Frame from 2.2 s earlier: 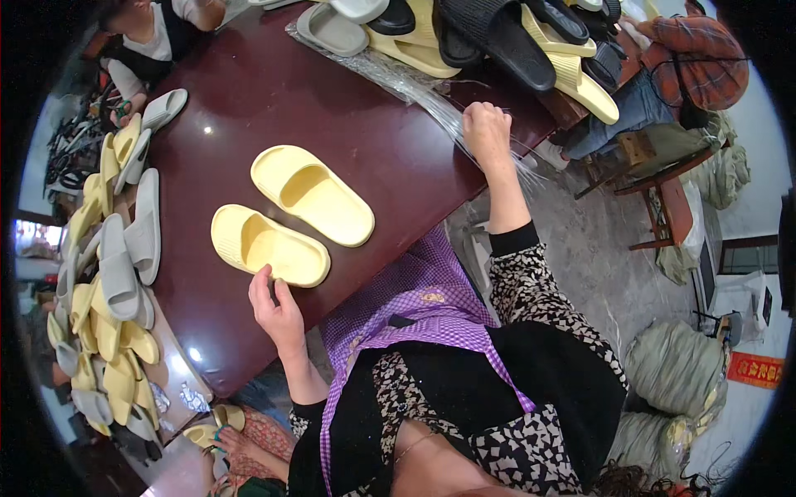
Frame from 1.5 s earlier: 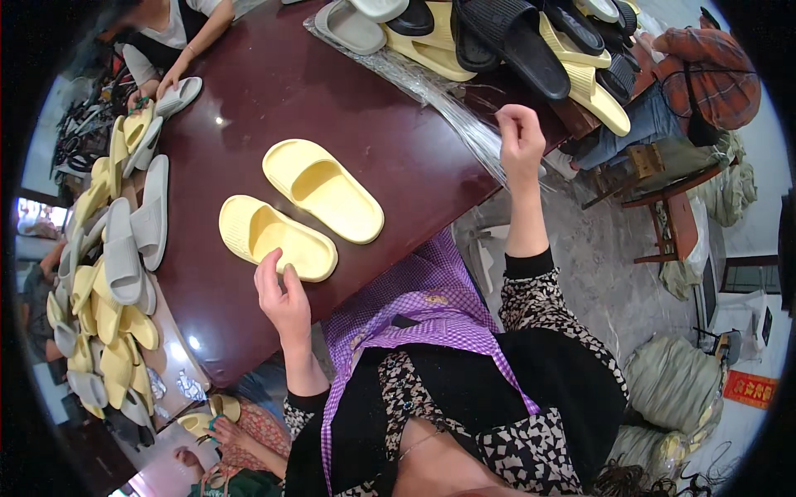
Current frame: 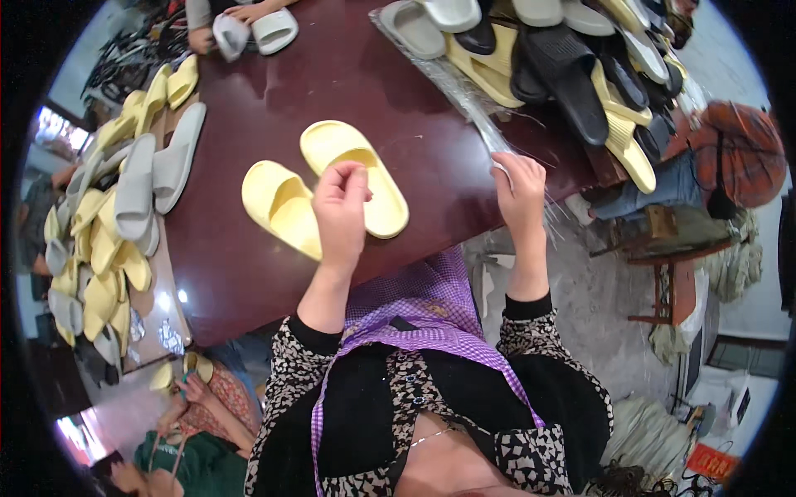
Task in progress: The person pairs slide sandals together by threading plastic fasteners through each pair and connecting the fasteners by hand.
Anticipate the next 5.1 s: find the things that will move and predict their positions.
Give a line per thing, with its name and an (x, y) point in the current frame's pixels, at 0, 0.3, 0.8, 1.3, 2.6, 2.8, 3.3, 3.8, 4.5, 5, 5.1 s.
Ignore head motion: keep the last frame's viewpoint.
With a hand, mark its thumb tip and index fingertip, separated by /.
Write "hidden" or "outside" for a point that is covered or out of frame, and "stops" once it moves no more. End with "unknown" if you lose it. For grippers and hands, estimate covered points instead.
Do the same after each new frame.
yellow slide sandal: (285, 209) (285, 209) (285, 209) (285, 209) (291, 209) (292, 211) (289, 211) (287, 214) (291, 212) (312, 217) (322, 226)
yellow slide sandal: (361, 176) (361, 176) (361, 176) (361, 176) (361, 176) (361, 176) (361, 176) (326, 184) (328, 188) (338, 197) (348, 203)
thin clear plastic fastener: (500, 166) (387, 199) (393, 225) (369, 261) (346, 116) (347, 113) (321, 105) (266, 162) (256, 159) (286, 129) (293, 130)
left hand: (361, 171)/(363, 168) (375, 210)/(372, 206) (372, 254)/(367, 247) (355, 281)/(354, 274) (323, 188)/(320, 188) (321, 188)/(317, 188) (320, 190)/(316, 189) (320, 194)/(316, 189) (325, 195)/(320, 191) (283, 153)/(279, 141) (295, 139)/(295, 129)
right hand: (491, 172)/(493, 157) (405, 208)/(397, 197) (411, 211)/(408, 208) (386, 240)/(386, 237) (358, 111)/(360, 107) (352, 117)/(364, 115) (323, 112)/(328, 109) (269, 160)/(271, 159) (264, 158)/(266, 157) (297, 137)/(297, 137) (303, 143)/(301, 143)

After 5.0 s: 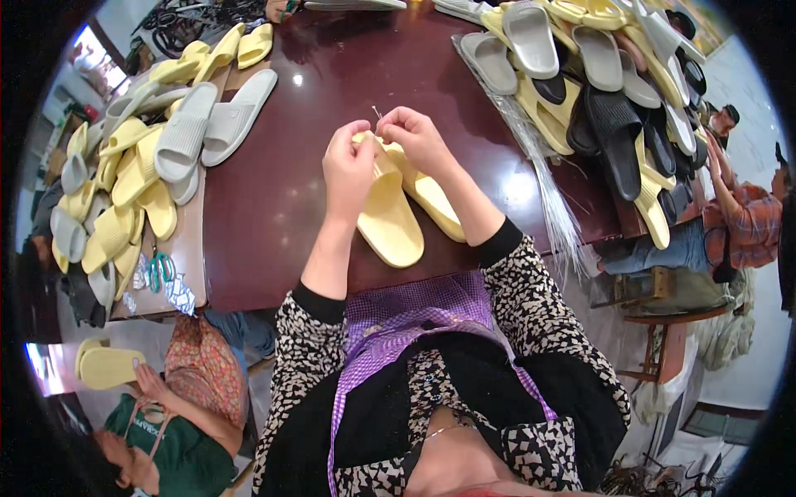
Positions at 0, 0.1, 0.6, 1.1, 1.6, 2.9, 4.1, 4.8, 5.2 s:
yellow slide sandal: (384, 206) (393, 217) (411, 232) (411, 235) (411, 234) (413, 234) (408, 232) (473, 222) (499, 236)
yellow slide sandal: (427, 193) (432, 200) (440, 204) (443, 209) (442, 208) (443, 209) (447, 194) (498, 178) (518, 191)
thin clear plastic fastener: (377, 118) (382, 121) (398, 136) (392, 148) (393, 149) (394, 148) (371, 163) (408, 142) (432, 154)
left hand: (372, 138)/(369, 127) (383, 130)/(384, 121) (380, 134)/(386, 135) (382, 144)/(388, 147) (384, 145)/(388, 146) (389, 147)/(392, 148) (312, 164)/(314, 157) stops
right hand: (382, 129)/(381, 129) (389, 136)/(386, 136) (402, 143)/(401, 142) (398, 149)/(395, 149) (399, 151)/(396, 151) (400, 150)/(400, 152) (408, 212)/(420, 207) (470, 197)/(479, 197) (498, 215)/(505, 211)

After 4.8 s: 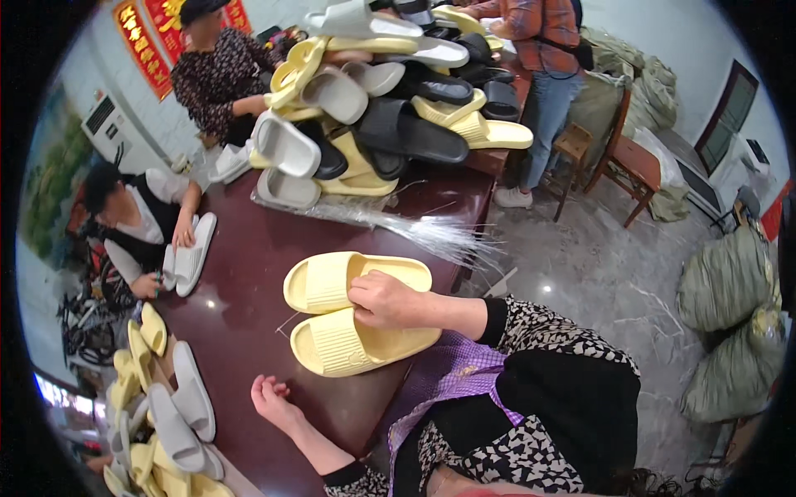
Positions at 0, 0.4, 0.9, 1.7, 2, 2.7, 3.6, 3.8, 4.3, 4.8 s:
yellow slide sandal: (363, 342) (383, 333) outside hidden hidden hidden hidden hidden hidden hidden
yellow slide sandal: (357, 281) (379, 271) outside hidden hidden hidden hidden hidden hidden hidden
thin clear plastic fastener: (285, 326) (305, 317) hidden hidden hidden hidden hidden hidden hidden hidden
light gray slide sandal: (174, 429) (174, 429) (174, 429) (174, 429) (174, 429) (173, 431) (242, 352) (218, 378) (234, 423) (239, 369)
light gray slide sandal: (193, 393) (193, 393) (193, 393) (193, 393) (193, 393) (193, 393) (298, 362) (296, 347) (289, 343) (296, 315)
right hand: (359, 310)/(363, 304) (388, 299)/(388, 292) outside (479, 177)/(476, 164) (413, 234)/(405, 224) (315, 326)/(307, 328) (330, 253)/(323, 245) (324, 267)/(317, 260) (318, 291)/(310, 287) (315, 292)/(310, 291)

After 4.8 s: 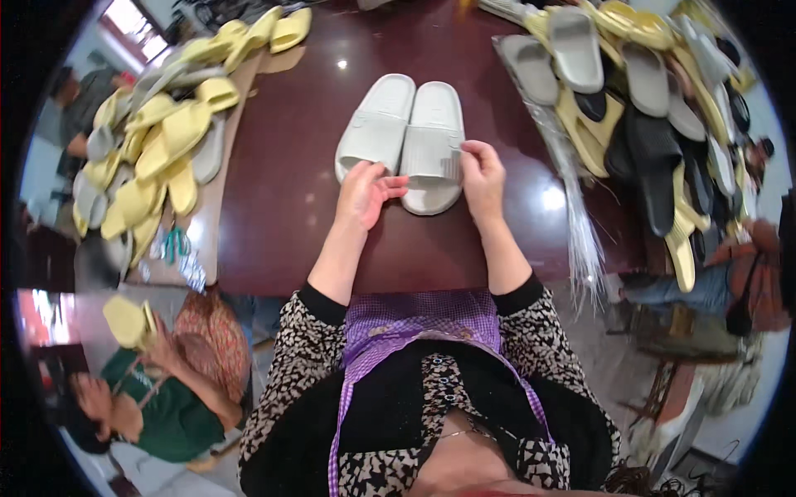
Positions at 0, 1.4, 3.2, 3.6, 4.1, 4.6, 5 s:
light gray slide sandal: (376, 129) (473, 134) (502, 81) (471, 105) (456, 113) (444, 127) (441, 128)
light gray slide sandal: (433, 147) (483, 143) (469, 153) (448, 172) (437, 182) (435, 195) (434, 194)
small blue and white sticker: hidden hidden (414, 106) (398, 138) (385, 148) (380, 154) (380, 154)
small blue and white sticker: hidden hidden (442, 58) (415, 91) (400, 104) (390, 116) (391, 115)
left hand: (382, 163)/(385, 164) (383, 163)/(381, 151) (366, 151)/(370, 145) (366, 151)/(366, 146) (365, 153)/(359, 144) (383, 159)/(377, 150) (380, 159)/(374, 154)
right hand: (468, 153)/(464, 146) (436, 146)/(448, 115) (543, 124)/(522, 104) (507, 153)/(489, 140) (480, 137)/(462, 132) (493, 178)/(477, 174) (494, 188)/(480, 181)

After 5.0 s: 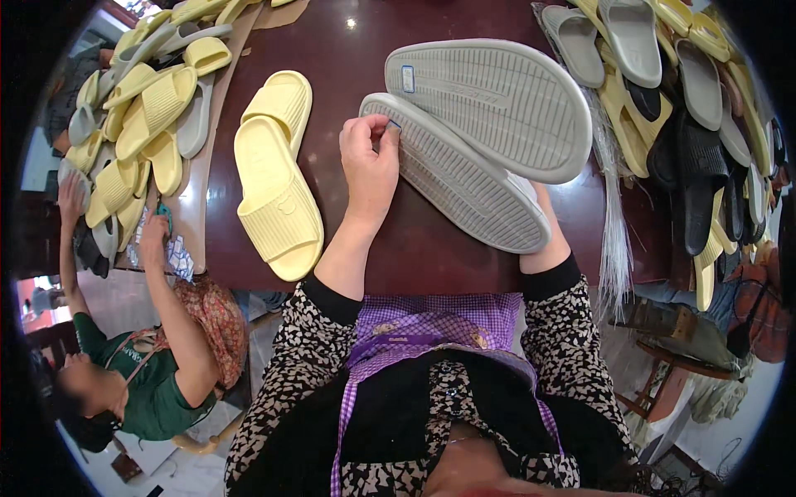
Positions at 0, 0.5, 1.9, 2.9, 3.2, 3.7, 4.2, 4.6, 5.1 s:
light gray slide sandal: (489, 107) (490, 115) (493, 112) (520, 107) (508, 114) (492, 130) stops
light gray slide sandal: (456, 176) (456, 180) (457, 177) (470, 165) (463, 176) (454, 191) stops
small blue and white sticker: (393, 124) (395, 131) (394, 131) (360, 102) (392, 78) (395, 84) hidden hidden hidden
small blue and white sticker: (408, 78) (407, 80) (411, 76) (437, 64) (419, 70) (401, 90) (404, 97) (400, 101) (402, 93)
left hand: (394, 131)/(387, 124) (388, 128)/(384, 125) (388, 129)/(383, 127) (354, 96)/(347, 87) (386, 70)/(386, 62) (401, 89)/(398, 75) (401, 93)/(399, 78) (397, 93)/(396, 85) (396, 87)/(392, 78)
right hand: (527, 176)/(509, 164) (515, 153)/(497, 147) (511, 128)/(495, 122) (530, 129)/(513, 111) (533, 165)/(511, 142) (517, 129)/(492, 105) (528, 150)/(502, 121) (522, 152)/(500, 125) (523, 150)/(502, 129)

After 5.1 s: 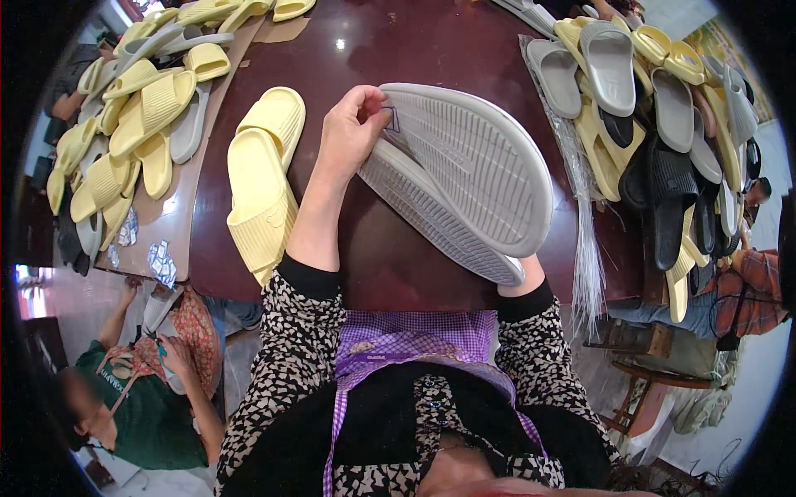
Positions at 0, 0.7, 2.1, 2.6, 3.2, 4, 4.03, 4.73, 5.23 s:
light gray slide sandal: (471, 162) (477, 160) (465, 138) (465, 164) (468, 173) (672, 249) (689, 250) hidden (749, 122)
light gray slide sandal: (435, 216) (439, 209) (510, 187) (518, 198) (533, 174) (723, 254) (730, 259) hidden (759, 138)
left hand: (386, 113)/(384, 104) (382, 113)/(379, 107) (364, 123)/(363, 116) (374, 118)/(374, 117) (421, 155)/(423, 159) (396, 135)/(398, 133) (396, 135)/(397, 133) (388, 146)/(390, 146) (383, 151)/(385, 151)
right hand: (501, 175)/(483, 156) (499, 165)/(481, 152) (479, 156)/(495, 164) (510, 173)/(526, 168) (483, 223)/(510, 193) (657, 301)/(686, 298) (671, 303)/(698, 304) unknown

